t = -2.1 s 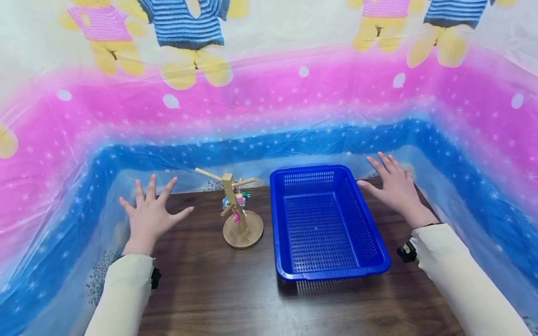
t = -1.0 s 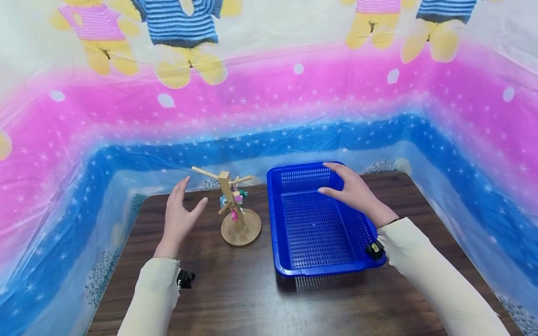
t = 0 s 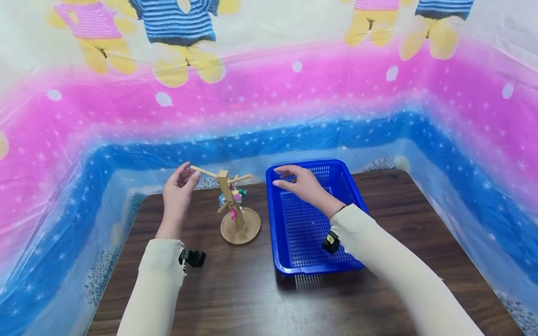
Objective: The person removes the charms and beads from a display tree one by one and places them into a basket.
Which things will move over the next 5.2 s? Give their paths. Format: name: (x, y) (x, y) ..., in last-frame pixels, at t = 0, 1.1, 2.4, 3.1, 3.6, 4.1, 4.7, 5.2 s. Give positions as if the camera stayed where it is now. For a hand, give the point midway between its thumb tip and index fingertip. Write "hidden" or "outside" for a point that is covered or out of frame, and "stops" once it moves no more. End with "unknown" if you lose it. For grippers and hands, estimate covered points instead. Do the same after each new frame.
right hand: (270, 176) (243, 181) (232, 182) (232, 182) (236, 181) (241, 179) (245, 179) (246, 179)

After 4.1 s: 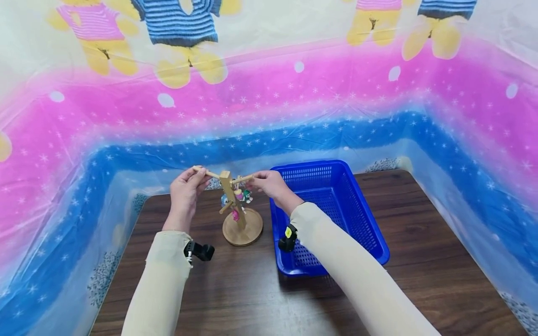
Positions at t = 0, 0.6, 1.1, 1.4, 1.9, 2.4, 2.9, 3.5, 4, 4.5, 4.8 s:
green figure keychain: (247, 194) (251, 195) (253, 195) (256, 194) (259, 191) (266, 185) (278, 180) (296, 181) (302, 194) (308, 206) (308, 212)
right hand: (243, 180) (247, 180) (248, 180) (251, 179) (254, 176) (262, 170) (273, 166) (291, 168) (298, 180) (303, 193) (303, 199)

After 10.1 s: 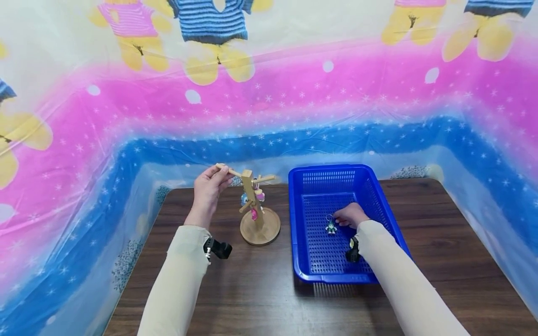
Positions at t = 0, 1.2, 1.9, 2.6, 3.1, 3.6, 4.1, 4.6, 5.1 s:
right hand: (326, 214) (289, 183) (271, 181) (259, 180) (255, 180) (253, 180) (252, 182) stops

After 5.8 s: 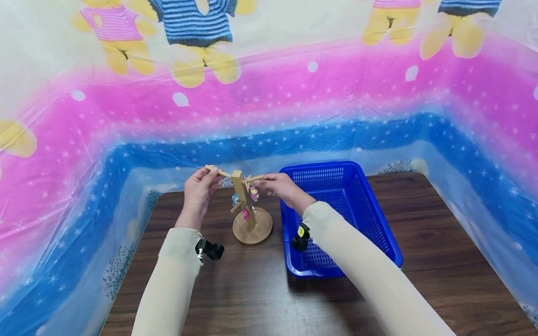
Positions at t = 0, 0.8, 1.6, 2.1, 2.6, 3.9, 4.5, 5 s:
pink and cream figure keychain: (254, 194) (261, 193) (269, 192) (272, 192) (282, 191) (318, 194) (324, 199) (329, 201)
right hand: (252, 182) (256, 181) (264, 179) (267, 178) (277, 178) (310, 181) (315, 187) (321, 189)

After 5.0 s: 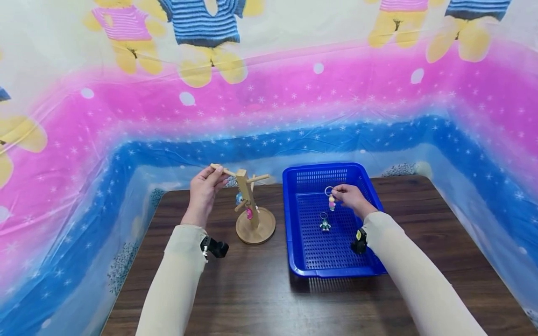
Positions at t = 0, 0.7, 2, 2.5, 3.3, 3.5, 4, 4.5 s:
pink and cream figure keychain: (332, 202) (336, 212) (338, 218) stops
right hand: (324, 190) (329, 200) (330, 208) (328, 209) (328, 210) (329, 211) (328, 210) (329, 204)

